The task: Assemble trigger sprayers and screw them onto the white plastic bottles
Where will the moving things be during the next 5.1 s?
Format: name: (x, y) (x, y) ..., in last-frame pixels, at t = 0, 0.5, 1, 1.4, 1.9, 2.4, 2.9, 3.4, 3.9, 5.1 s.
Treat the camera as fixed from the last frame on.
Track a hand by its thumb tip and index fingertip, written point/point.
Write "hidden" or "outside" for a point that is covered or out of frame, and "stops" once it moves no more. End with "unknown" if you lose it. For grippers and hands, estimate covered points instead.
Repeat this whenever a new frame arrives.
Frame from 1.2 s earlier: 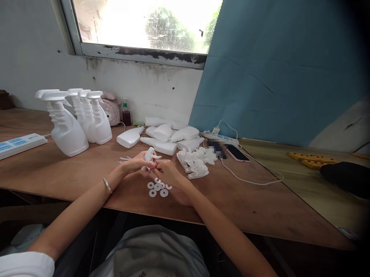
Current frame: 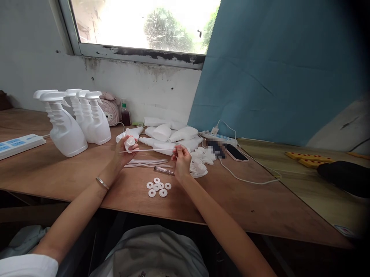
white trigger sprayer head: (129, 141) (110, 135) (104, 134) (110, 135) (125, 140) (135, 147) (140, 152) (142, 154) stops
thin white dip tube: (149, 149) (150, 149) (150, 155) (148, 158) (141, 161) hidden hidden hidden hidden hidden
small clear-handled screwdriver: (164, 170) (164, 170) (164, 170) (164, 170) (164, 170) (153, 165) (142, 175) (141, 167) (144, 162) (160, 155)
left hand: (130, 135)/(131, 138) (103, 129)/(112, 131) (96, 128)/(106, 130) (105, 129)/(112, 131) (126, 131)/(128, 136) (138, 143)/(141, 144) (144, 149)/(147, 150) (146, 151)/(149, 152) stops
right hand: (180, 144)/(177, 149) (180, 145)/(177, 149) (172, 148)/(171, 152) (170, 151)/(169, 150) (161, 164)/(159, 162) (153, 167)/(153, 167) (143, 191)/(145, 195) (146, 181)/(143, 184) (149, 175)/(146, 179) (161, 155)/(165, 155)

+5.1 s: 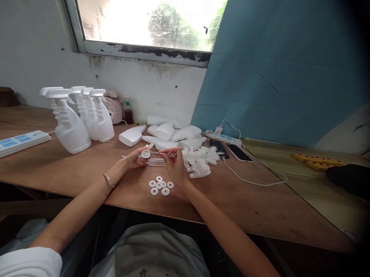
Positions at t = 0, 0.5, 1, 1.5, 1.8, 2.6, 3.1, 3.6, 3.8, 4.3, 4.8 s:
white trigger sprayer head: (146, 152) (148, 157) (149, 161) (148, 156) (149, 157) (155, 159) (151, 151) (148, 147) stops
small clear-handled screwdriver: (165, 154) (168, 153) (173, 152) (175, 167) (172, 175) (172, 175) (172, 175) (172, 176) stops
white ring gasket: hidden hidden hidden hidden hidden hidden (154, 167) (153, 170) (153, 171) (151, 176) (152, 179)
left hand: (150, 148)/(149, 152) (152, 153)/(151, 156) (155, 159)/(151, 158) (154, 151)/(154, 154) (155, 153)/(153, 155) (158, 165)/(155, 162) (158, 157)/(153, 155) (155, 152)/(151, 150) (155, 152)/(151, 150) (155, 154)/(151, 151) (157, 154)/(154, 151)
right hand: (164, 154)/(168, 154) (165, 152)/(172, 151) (166, 151)/(175, 149) (170, 156)/(172, 156) (163, 163)/(156, 160) (162, 167)/(157, 163) (162, 166)/(156, 162) (160, 168)/(154, 164) (160, 168)/(153, 164) (162, 168)/(154, 165) (162, 168)/(156, 167)

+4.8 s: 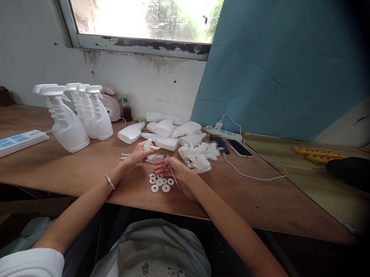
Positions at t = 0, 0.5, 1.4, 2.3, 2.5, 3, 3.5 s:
white trigger sprayer head: (149, 145) (152, 153) (224, 139) (221, 160) stops
small clear-handled screwdriver: (173, 175) (172, 169) (210, 132) hidden hidden hidden hidden
right hand: (162, 165)/(156, 164) (156, 164)/(157, 161) (224, 143)/(231, 137) (231, 166)/(219, 162) (230, 164)/(218, 161) (225, 161)/(217, 153) (222, 151)/(223, 143)

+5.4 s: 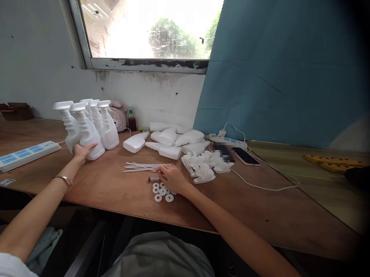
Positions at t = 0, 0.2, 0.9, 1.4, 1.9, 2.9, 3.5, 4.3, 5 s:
white plastic bottle: hidden (93, 142) (161, 145) (150, 158) (148, 161) (149, 161) (151, 159) (148, 157) (147, 161)
white trigger sprayer with dip tube: hidden (75, 107) (150, 101) (118, 135) (115, 136) (120, 139) (118, 142) (113, 139) (114, 138)
right hand: (161, 174)/(158, 173) (163, 169)/(160, 168) (165, 162)/(168, 155) (162, 163)/(165, 159) (163, 162)/(159, 164) (159, 174)/(166, 164) (167, 169)/(158, 169) (168, 166)/(166, 153) (161, 170)/(165, 159)

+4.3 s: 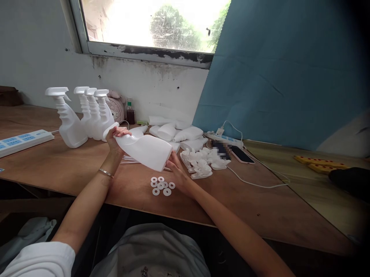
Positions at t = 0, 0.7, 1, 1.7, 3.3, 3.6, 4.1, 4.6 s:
white plastic bottle: (148, 151) (147, 155) (148, 155) (147, 157) (183, 120) (181, 124) (179, 125) (188, 125)
white trigger sprayer with dip tube: (111, 130) (113, 129) (115, 129) (117, 135) (110, 139) (111, 137) (111, 136) (135, 136)
left hand: (117, 126)/(115, 136) (120, 125)/(117, 134) (123, 127)/(119, 134) (126, 132)/(119, 139) (119, 131)/(115, 138) (119, 131)/(115, 137) (119, 131)/(116, 136) (143, 135)/(140, 142)
right hand: (167, 160)/(165, 148) (160, 164)/(164, 153) (157, 171)/(164, 154) (162, 167)/(152, 164) (198, 125)/(195, 119) (190, 127)/(190, 123) (184, 128)/(182, 124) (140, 149)/(142, 152)

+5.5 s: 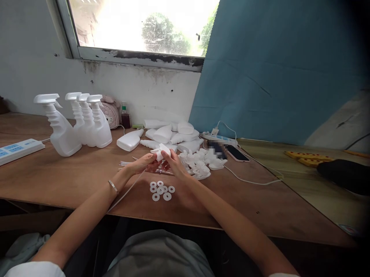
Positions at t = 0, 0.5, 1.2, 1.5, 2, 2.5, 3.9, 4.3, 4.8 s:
white trigger sprayer with dip tube: (162, 152) (173, 157) (174, 159) stops
left hand: (157, 154)/(154, 167) (165, 165)/(164, 165) (164, 164)/(162, 163) (165, 164)/(165, 161) (164, 164)/(164, 162) (164, 165)/(164, 163) (161, 166)/(162, 165) stops
right hand: (163, 151)/(163, 155) (165, 162)/(170, 158) (165, 163)/(170, 159) (165, 162)/(171, 159) (165, 163)/(170, 158) (164, 164)/(169, 159) stops

